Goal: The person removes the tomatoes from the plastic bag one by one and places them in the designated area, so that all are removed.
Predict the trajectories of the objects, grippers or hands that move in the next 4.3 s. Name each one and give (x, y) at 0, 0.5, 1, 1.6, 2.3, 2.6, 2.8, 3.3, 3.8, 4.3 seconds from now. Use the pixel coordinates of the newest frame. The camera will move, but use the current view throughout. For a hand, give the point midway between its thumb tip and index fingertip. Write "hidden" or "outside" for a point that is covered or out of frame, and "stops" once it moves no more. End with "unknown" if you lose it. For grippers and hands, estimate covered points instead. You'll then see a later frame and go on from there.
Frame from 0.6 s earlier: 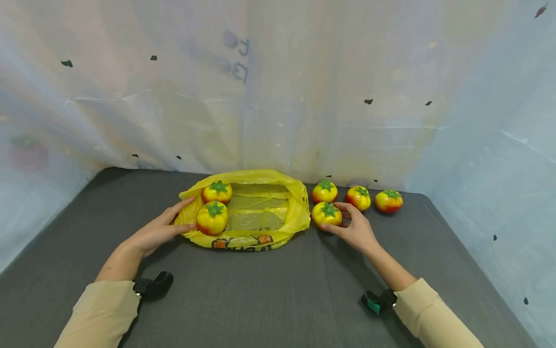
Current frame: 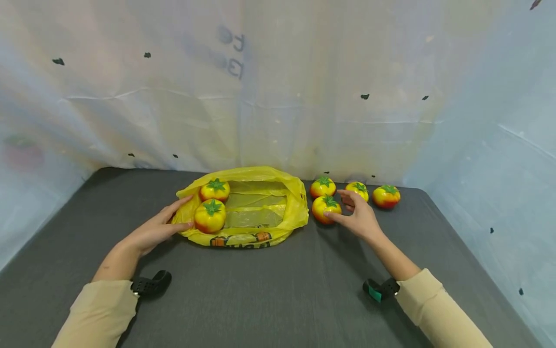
right hand: (329, 202) (314, 188) (291, 185) (268, 190) (249, 197) (239, 203) (233, 205) (216, 211) (206, 212) (206, 213)

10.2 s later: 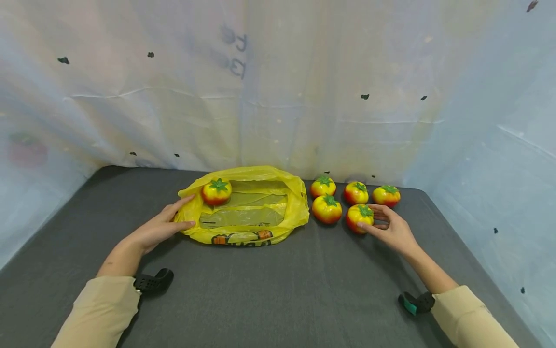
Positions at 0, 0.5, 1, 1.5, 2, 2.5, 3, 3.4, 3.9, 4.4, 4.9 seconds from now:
right hand: (362, 215) (363, 214) (362, 210) (355, 196) (327, 188) (298, 189) (283, 193) (264, 192) (244, 189) (227, 187) (214, 184)

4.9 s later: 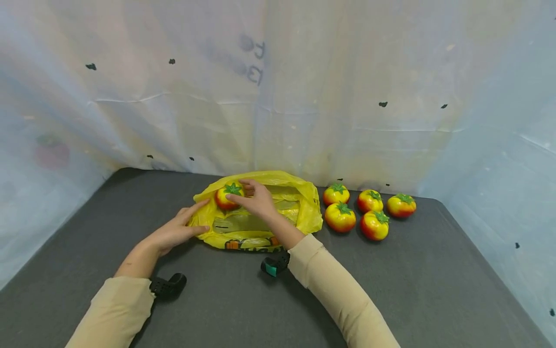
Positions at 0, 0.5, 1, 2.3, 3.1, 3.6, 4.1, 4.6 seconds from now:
yellow-red tomato: (229, 196) (230, 197) (229, 199) (248, 204) (274, 203) (292, 202) (308, 203) (328, 201)
right hand: (228, 188) (225, 189) (224, 193) (243, 200) (270, 200) (289, 199) (306, 199) (327, 197)

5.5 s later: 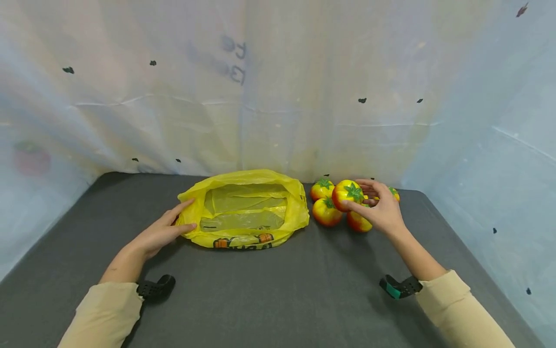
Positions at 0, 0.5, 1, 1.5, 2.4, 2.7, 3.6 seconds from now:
yellow-red tomato: (347, 195) (360, 197) (377, 200) (384, 204) (393, 215) (393, 217) (390, 218)
right hand: (347, 192) (361, 192) (379, 197) (386, 200) (393, 209) (394, 212) (390, 202)

